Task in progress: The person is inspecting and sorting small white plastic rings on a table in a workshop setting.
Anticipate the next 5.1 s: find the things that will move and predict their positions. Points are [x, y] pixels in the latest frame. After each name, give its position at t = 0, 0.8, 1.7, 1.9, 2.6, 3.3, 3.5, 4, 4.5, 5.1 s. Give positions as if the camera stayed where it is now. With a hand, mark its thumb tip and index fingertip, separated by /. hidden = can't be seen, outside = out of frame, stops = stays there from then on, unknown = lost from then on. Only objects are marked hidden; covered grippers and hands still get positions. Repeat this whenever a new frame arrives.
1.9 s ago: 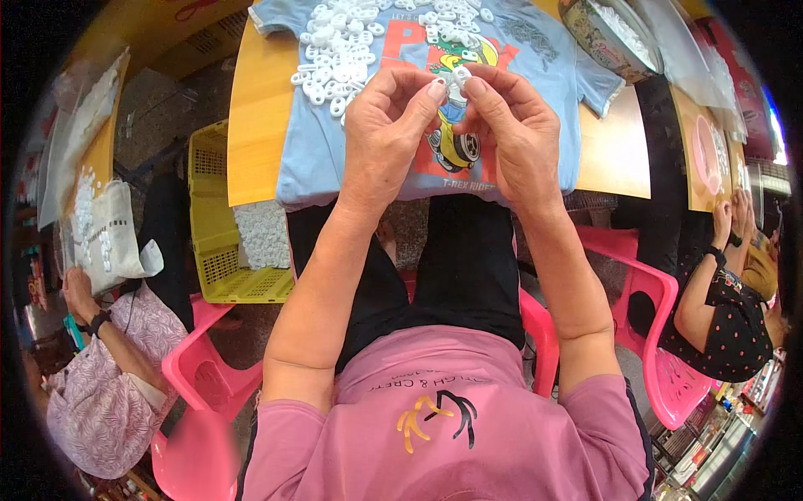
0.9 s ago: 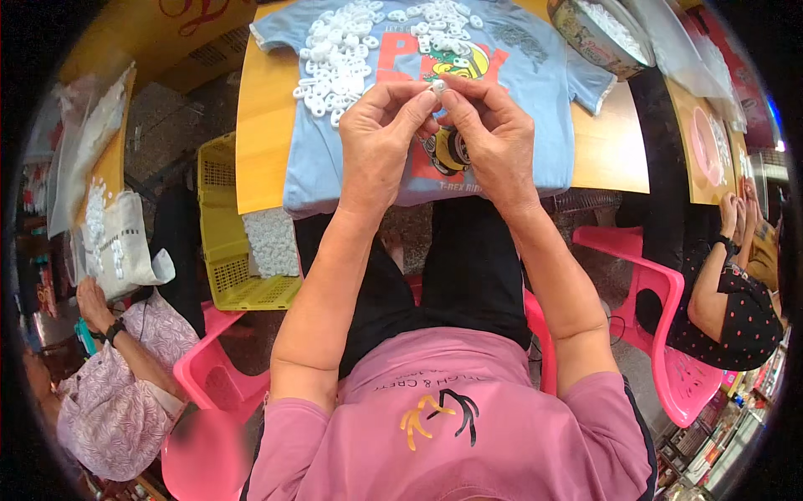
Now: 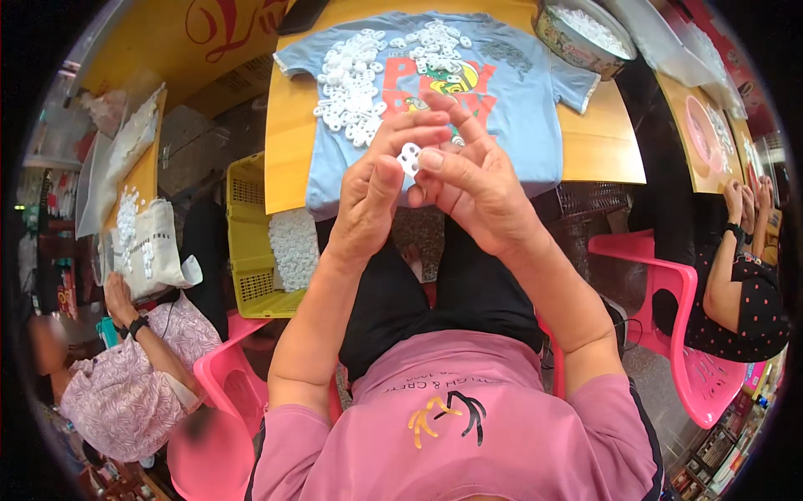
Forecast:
white oval plastic ring: [409, 158] [336, 197] hidden hidden hidden hidden hidden hidden hidden hidden
small white plastic insert: hidden hidden hidden [455, 78] [449, 100] [445, 118] [446, 119] [447, 121] [445, 115] [430, 106]
left hand: [384, 156]/[442, 134] [323, 205]/[369, 195] [238, 225]/[243, 207] [325, 190]/[332, 173] [454, 130]/[452, 107] [441, 124]/[442, 117] [443, 125]/[444, 118] [444, 125]/[445, 119] [439, 119]/[442, 114] [428, 110]/[431, 105]
right hand: [433, 151]/[425, 100] [349, 199]/[356, 143] [476, 83]/[474, 75] [465, 77]/[469, 72] [465, 107]/[460, 103] [538, 82]/[543, 78] [527, 78]/[538, 77] [519, 98]/[521, 92] [535, 94]/[532, 87] [509, 88]/[503, 76]

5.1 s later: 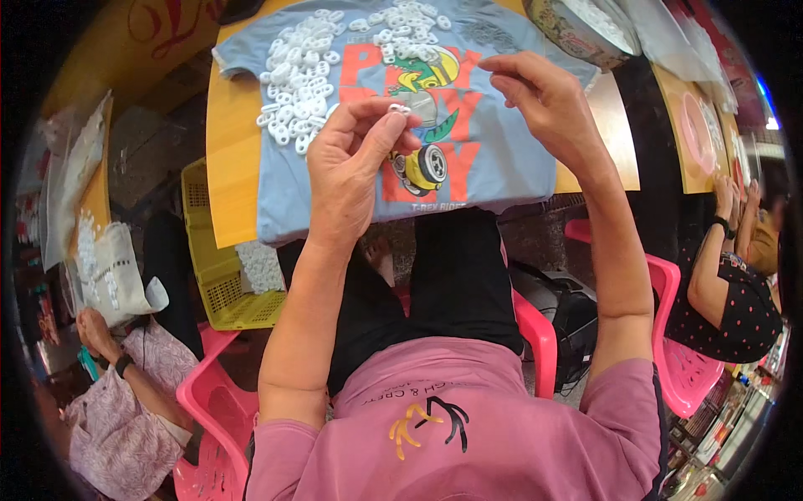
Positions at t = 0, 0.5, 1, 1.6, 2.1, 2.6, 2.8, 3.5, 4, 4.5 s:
small white plastic insert: [399, 109] [411, 110] [411, 111] [413, 110] [412, 114] [414, 112] [416, 115] [421, 121] [424, 122] [432, 125]
left hand: [396, 115]/[400, 106] [406, 119]/[406, 111] [409, 118]/[410, 114] [410, 118]/[413, 114] [410, 123]/[413, 118] [409, 119]/[414, 115] [411, 122]/[414, 120] [415, 125]/[418, 127] [421, 127]/[420, 130] [428, 129]/[427, 134]
right hand: [498, 82]/[490, 67] [430, 89]/[421, 94] [429, 97]/[419, 101] [428, 99]/[423, 98] [422, 107]/[422, 104] [442, 106]/[441, 90] [440, 113]/[439, 98] [439, 126]/[445, 115] [437, 130]/[441, 122] [447, 131]/[450, 124]

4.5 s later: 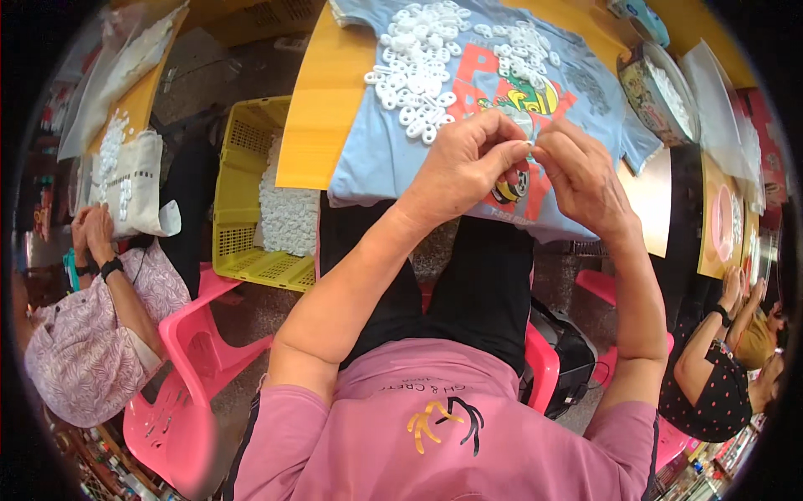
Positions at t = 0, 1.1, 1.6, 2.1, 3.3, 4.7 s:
small white plastic insert: [529, 144] [415, 226] [460, 179] [520, 198] [503, 164] [511, 177]
white oval plastic ring: hidden hidden [506, 111] [539, 157] [508, 169] [532, 176]
left hand: [526, 147]/[521, 150] [405, 233]/[409, 224] [453, 185]/[459, 174] [516, 206]/[519, 194] [501, 167]/[505, 160] [509, 182]/[505, 181]
right hand: [540, 154]/[545, 149] [427, 133]/[415, 119] [523, 102]/[498, 92] [554, 156]/[536, 134] [528, 178]/[532, 162] [542, 189]/[534, 156]

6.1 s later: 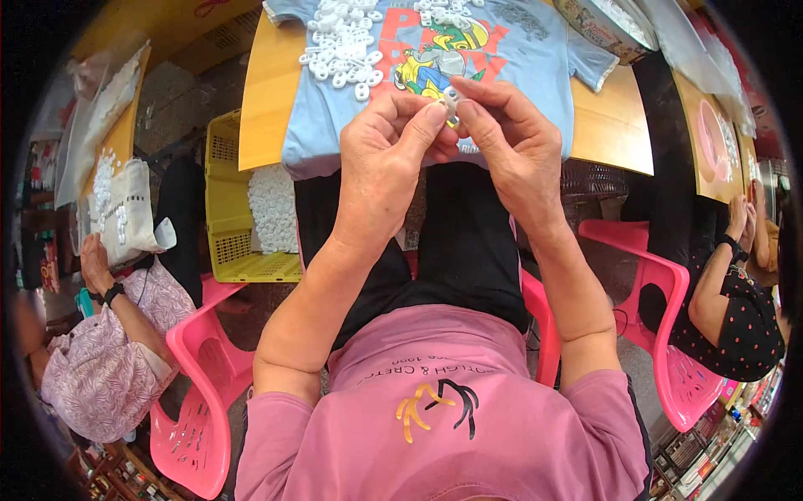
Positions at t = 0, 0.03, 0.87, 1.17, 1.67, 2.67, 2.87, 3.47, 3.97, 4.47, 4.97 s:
white oval plastic ring: [452, 98] [451, 98] [392, 139] [330, 158] [214, 207] hidden hidden hidden hidden hidden hidden
white oval plastic ring: hidden hidden hidden hidden hidden [381, 60] [393, 68] [430, 75] [439, 22] hidden hidden
left hand: [440, 107]/[443, 111] [438, 107]/[441, 112] [388, 150]/[434, 121] [321, 173]/[369, 153] [220, 211]/[226, 183] [354, 96]/[357, 77] [380, 78]/[384, 60] [422, 84]/[422, 69] [415, 82]/[416, 60] [440, 81]/[444, 66] [416, 62]/[414, 46]
right hand: [464, 110]/[456, 84] [462, 111]/[454, 85] [418, 140]/[414, 78] [349, 161]/[357, 95] [350, 135]/[340, 109] [393, 65]/[399, 59] [406, 62]/[404, 75] [441, 74]/[433, 81] [456, 24]/[453, 18] [430, 21]/[429, 16] [430, 32]/[431, 38]

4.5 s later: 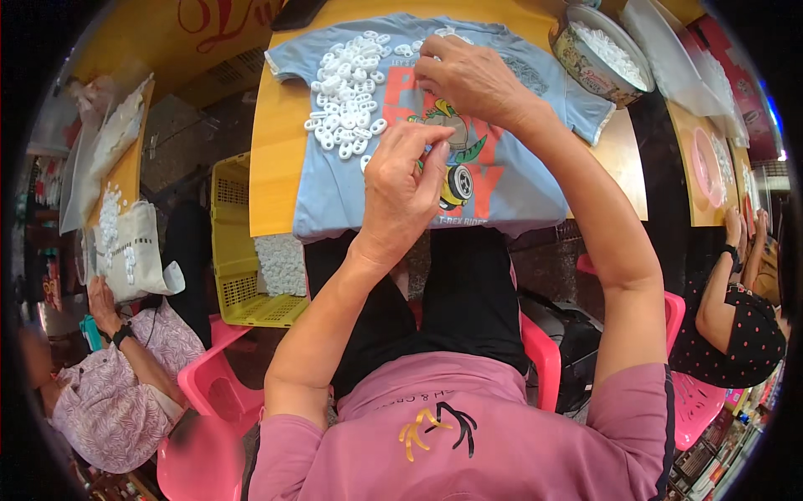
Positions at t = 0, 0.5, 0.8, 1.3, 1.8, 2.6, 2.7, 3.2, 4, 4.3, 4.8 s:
small white plastic insert: hidden [426, 97] [450, 134] [440, 138] [434, 141] [431, 131] [431, 131] [423, 127] stops
left hand: [442, 151]/[446, 136] [419, 133]/[416, 116] [438, 151]/[444, 132] [434, 155]/[440, 138] [429, 148]/[425, 138] [429, 139]/[425, 131] [429, 139]/[425, 131] [420, 136]/[417, 131] stops
right hand: [431, 79]/[429, 73] [432, 96]/[432, 100] [451, 132]/[445, 142] [501, 132]/[494, 124] [526, 107]/[531, 102] [532, 96]/[533, 90] [524, 94]/[516, 85] [446, 122]/[435, 123] [434, 128]/[432, 128] [432, 126]/[428, 129] [444, 127]/[441, 123]

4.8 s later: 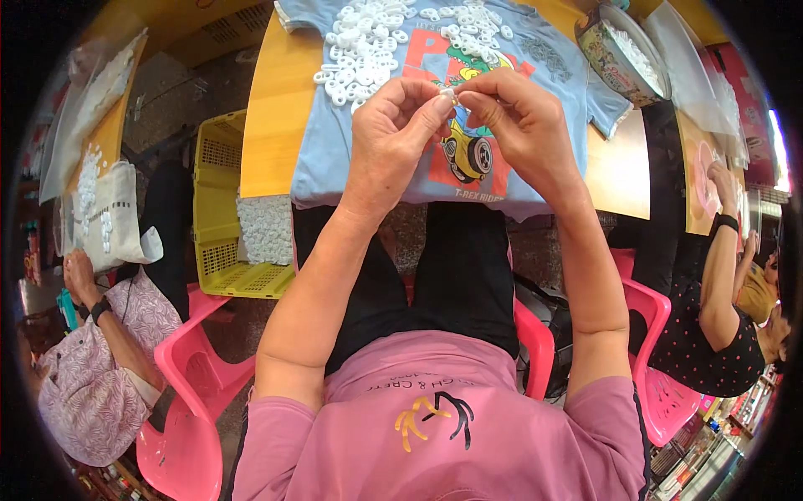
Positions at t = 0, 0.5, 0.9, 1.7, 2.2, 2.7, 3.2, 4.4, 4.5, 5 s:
white oval plastic ring: [429, 14] [429, 14] [429, 14] [429, 14] [422, 20] [454, 21] [466, 81] [459, 77] stops
right hand: [471, 96]/[468, 92] [464, 101]/[466, 99] [470, 104]/[473, 102] [443, 7]/[444, 1] [434, 22]/[431, 12] [466, 26]/[456, 21] [481, 87]/[466, 78] [469, 88]/[468, 73] stops

